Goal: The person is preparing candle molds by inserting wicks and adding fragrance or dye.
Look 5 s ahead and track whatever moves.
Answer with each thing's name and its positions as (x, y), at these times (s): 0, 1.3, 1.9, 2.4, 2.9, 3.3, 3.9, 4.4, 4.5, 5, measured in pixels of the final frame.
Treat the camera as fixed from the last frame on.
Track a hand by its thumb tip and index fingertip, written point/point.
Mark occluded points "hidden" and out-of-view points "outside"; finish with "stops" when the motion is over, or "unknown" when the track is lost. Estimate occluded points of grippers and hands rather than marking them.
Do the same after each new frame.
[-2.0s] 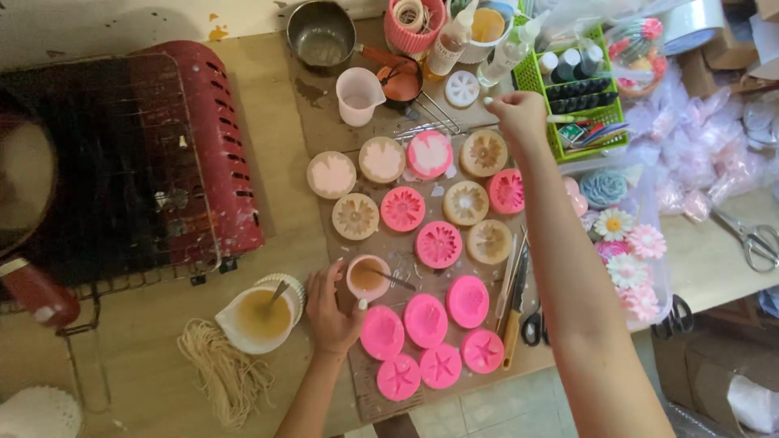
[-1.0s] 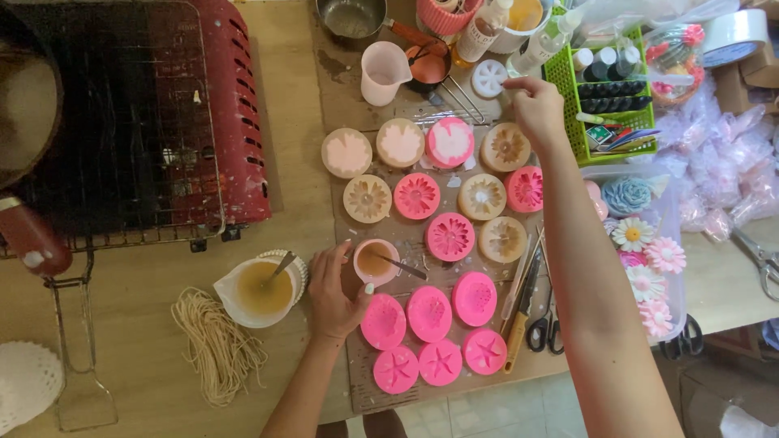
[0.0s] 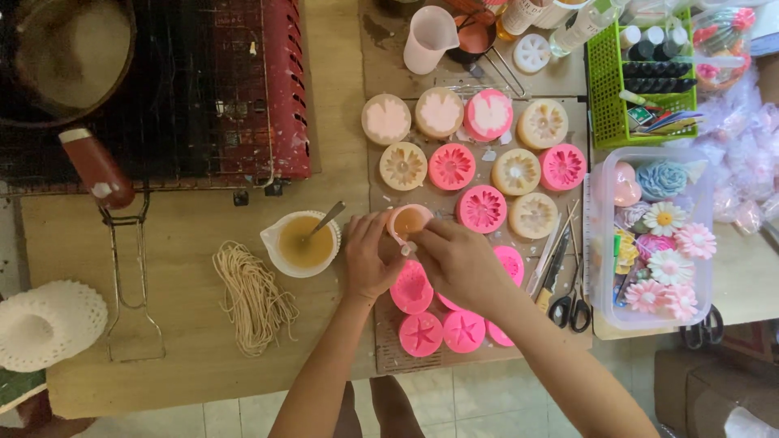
left hand: (408, 244)/(390, 208) (409, 247)/(385, 212) (409, 249)/(387, 212) (408, 245)/(386, 211) (407, 246)/(387, 210) (408, 242)/(380, 231) stops
right hand: (418, 253)/(410, 237) (418, 246)/(425, 243) (416, 244)/(424, 242) (413, 244)/(412, 238) (420, 242)/(428, 242) (419, 243)/(426, 240) (425, 237)/(429, 237) (420, 229)/(414, 220) (422, 242)/(424, 239) (422, 227)/(420, 220)

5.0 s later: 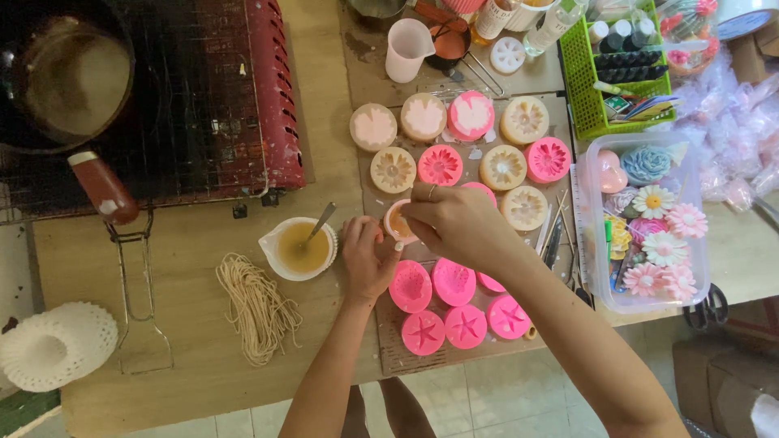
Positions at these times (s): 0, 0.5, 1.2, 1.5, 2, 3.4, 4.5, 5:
left hand: (404, 241)/(379, 240) (405, 241)/(380, 239) (408, 240)/(382, 220) (407, 239)/(385, 214) stops
right hand: (415, 225)/(413, 218) (466, 247)/(451, 225) (417, 239)/(409, 224) (416, 230)/(414, 217) (418, 241)/(416, 233) (410, 226)/(402, 217) (418, 235)/(414, 227) (420, 231)/(416, 222)

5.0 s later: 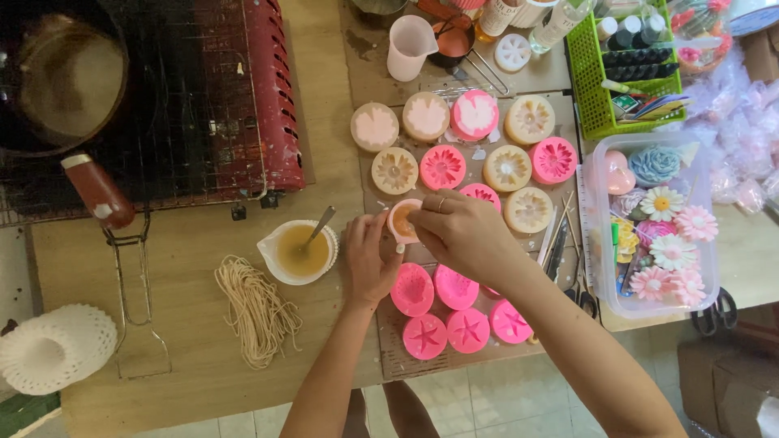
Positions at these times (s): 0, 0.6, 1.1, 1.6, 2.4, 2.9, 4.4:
right hand: (423, 234)/(419, 225) (418, 231)/(410, 220) (422, 244)/(426, 240) (417, 248)/(410, 236) (420, 249)/(415, 242) (429, 234)/(411, 212) (427, 235)/(430, 228)

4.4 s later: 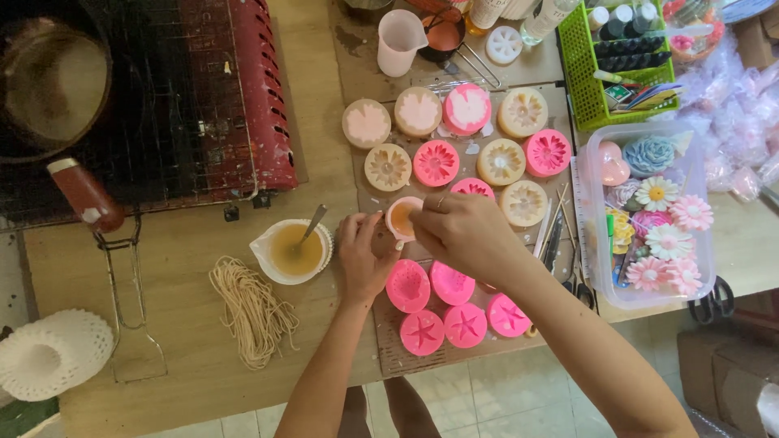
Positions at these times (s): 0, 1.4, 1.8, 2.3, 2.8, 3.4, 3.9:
right hand: (421, 232)/(423, 225) (415, 240)/(409, 229) (421, 237)/(416, 232) (416, 222)/(409, 209) (417, 246)/(424, 238) (413, 240)/(412, 228) (418, 244)/(422, 238)

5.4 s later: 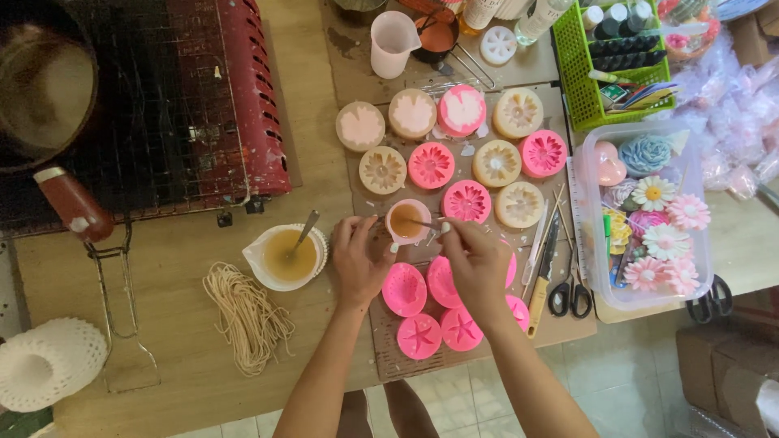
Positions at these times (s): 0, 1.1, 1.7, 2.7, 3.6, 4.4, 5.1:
left hand: (397, 243)/(375, 218) (387, 236)/(380, 215) (374, 229)/(361, 227) (385, 238)/(372, 222) (402, 237)/(378, 215) stops
right hand: (448, 230)/(442, 220) (408, 253)/(411, 244) (395, 242)/(399, 225) (409, 244)/(414, 230) (423, 238)/(421, 225) (425, 224)/(422, 211) (474, 249)/(464, 232)

